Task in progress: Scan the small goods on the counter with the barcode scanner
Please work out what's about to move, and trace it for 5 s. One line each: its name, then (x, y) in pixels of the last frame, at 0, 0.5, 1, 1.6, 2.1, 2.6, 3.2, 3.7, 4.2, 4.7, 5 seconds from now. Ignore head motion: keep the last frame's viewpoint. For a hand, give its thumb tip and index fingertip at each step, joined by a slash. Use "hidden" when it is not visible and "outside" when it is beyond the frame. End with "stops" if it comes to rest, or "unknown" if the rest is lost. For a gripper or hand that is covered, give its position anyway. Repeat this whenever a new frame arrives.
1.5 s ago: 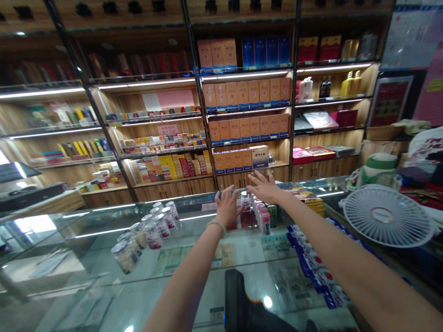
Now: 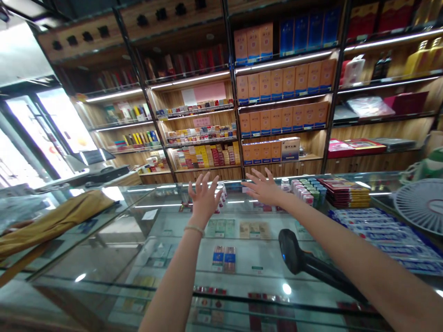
small white and purple gum bottle: (215, 203) (215, 203) (215, 203) (237, 213) (252, 218) (254, 212) (285, 201) (288, 199) stops
left hand: (220, 191)/(218, 178) (211, 201)/(210, 192) (212, 204)/(212, 201) (235, 210)/(232, 209) (251, 216)/(247, 210) (252, 216)/(250, 214) (280, 203)/(280, 202) (282, 203)/(284, 197) (288, 209)/(281, 193) (287, 205)/(283, 194) (287, 207)/(285, 194)
right hand: (247, 192)/(242, 184) (223, 202)/(219, 192) (220, 203)/(216, 199) (238, 207)/(236, 205) (255, 211)/(252, 206) (260, 205)/(258, 202) (294, 193)/(285, 185) (299, 196)/(294, 192) (301, 191)/(297, 191) (304, 189)/(298, 193) (304, 190)/(299, 197)

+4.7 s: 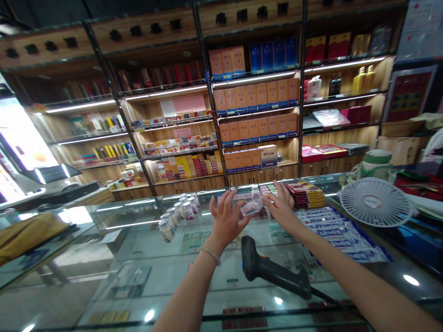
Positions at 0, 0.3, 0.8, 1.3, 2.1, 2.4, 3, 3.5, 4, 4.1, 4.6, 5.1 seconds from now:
black handheld barcode scanner: (270, 270) (270, 270) (270, 270) (270, 270) (265, 263) (267, 247) (276, 242) (268, 248) (263, 259) (271, 267) stops
small white and purple gum bottle: (252, 207) (252, 209) (250, 207) (244, 210) (240, 209) stops
left hand: (248, 215)/(245, 204) (248, 217)/(247, 204) (245, 215)/(245, 204) (241, 217)/(239, 206) (240, 216)/(235, 205) stops
right hand: (263, 198)/(261, 202) (264, 198)/(262, 206) (259, 196)/(261, 203) (260, 212)/(260, 198) (264, 274)/(261, 259) (267, 263)/(262, 246) (273, 259)/(269, 237) (273, 260)/(266, 242) (264, 266)/(261, 247) (263, 269)/(260, 250) (260, 248)/(261, 228) (253, 211)/(253, 200)

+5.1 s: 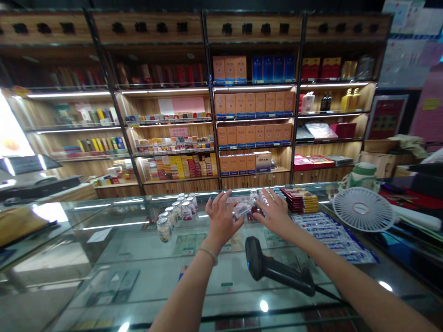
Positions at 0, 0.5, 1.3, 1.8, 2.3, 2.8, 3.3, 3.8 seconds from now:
small white and purple gum bottle: (242, 209) (241, 208) (252, 210) (249, 209) (250, 210) (256, 211) stops
left hand: (242, 215)/(237, 206) (241, 214)/(237, 206) (246, 215)/(247, 208) (246, 214)/(244, 212) (248, 215)/(244, 215) (253, 216)/(250, 216) (254, 219)/(249, 209) (252, 219)/(254, 203)
right hand: (255, 213)/(255, 202) (248, 201)/(252, 201) (254, 205)/(251, 199) (254, 203)/(251, 198) (257, 203)/(253, 200) (260, 206)/(257, 204) (263, 209)/(259, 201) (263, 211)/(261, 203)

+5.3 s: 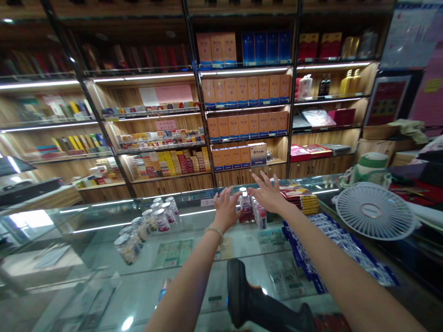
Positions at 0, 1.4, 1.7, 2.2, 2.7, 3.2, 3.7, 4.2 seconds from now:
small white and purple gum bottle: (162, 220) (162, 220) (162, 220) (162, 220) (161, 229) (168, 234) (185, 238) (200, 227)
left hand: (240, 210)/(241, 194) (179, 189)/(173, 168) (149, 197)/(147, 180) (148, 222)/(151, 208) (155, 226)/(157, 221) (163, 231)/(161, 226) (181, 234)/(178, 229) (198, 219)/(196, 215)
right hand: (249, 190)/(247, 191) (234, 191)/(228, 179) (198, 198)/(193, 185) (165, 220)/(163, 204) (163, 226)/(163, 220) (170, 226)/(170, 224) (186, 232)/(187, 225) (203, 218)/(204, 213)

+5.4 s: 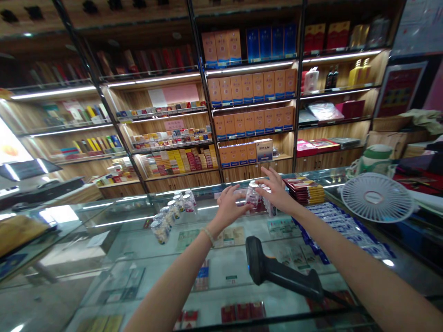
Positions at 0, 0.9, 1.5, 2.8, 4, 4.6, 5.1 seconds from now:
black handheld barcode scanner: (278, 271) (278, 271) (278, 271) (278, 271) (275, 258) (284, 256) (273, 252)
small white and purple gum bottle: (252, 196) (248, 204) (247, 206) (243, 208) (240, 208) stops
left hand: (251, 206)/(248, 198) (242, 207)/(243, 207) (249, 221)/(240, 208) (240, 214)/(237, 202) stops
right hand: (255, 189)/(253, 187) (255, 194)/(251, 191) (253, 193)/(257, 199) (256, 205)/(257, 194) (281, 276)/(272, 253) (284, 274)/(281, 257) (281, 264)/(270, 241)

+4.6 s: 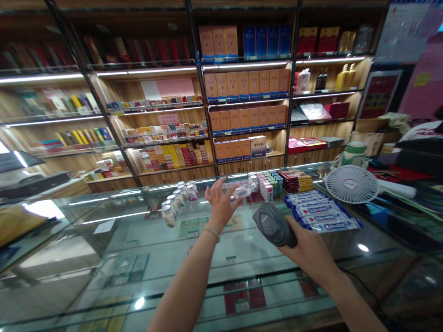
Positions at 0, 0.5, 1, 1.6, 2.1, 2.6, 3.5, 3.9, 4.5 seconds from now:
black handheld barcode scanner: (279, 229) (270, 226) (265, 228) (272, 235) stops
small white and purple gum bottle: (242, 192) (242, 192) (241, 192) (242, 193) (242, 192) (243, 191) (252, 191) stops
left hand: (240, 199)/(238, 188) (239, 198)/(237, 188) (239, 199)/(237, 187) (239, 199)/(237, 188) (239, 198)/(237, 187) (240, 198)/(237, 187) (250, 200)/(245, 190) (253, 198)/(244, 196) (251, 199)/(249, 195)
right hand: (280, 240)/(277, 228) (277, 234)/(268, 217) (263, 236)/(264, 218) (260, 247)/(262, 222) (262, 197)/(259, 187) (255, 190)/(251, 183) (251, 183)/(257, 183) (247, 184)/(255, 186) (252, 185)/(250, 183)

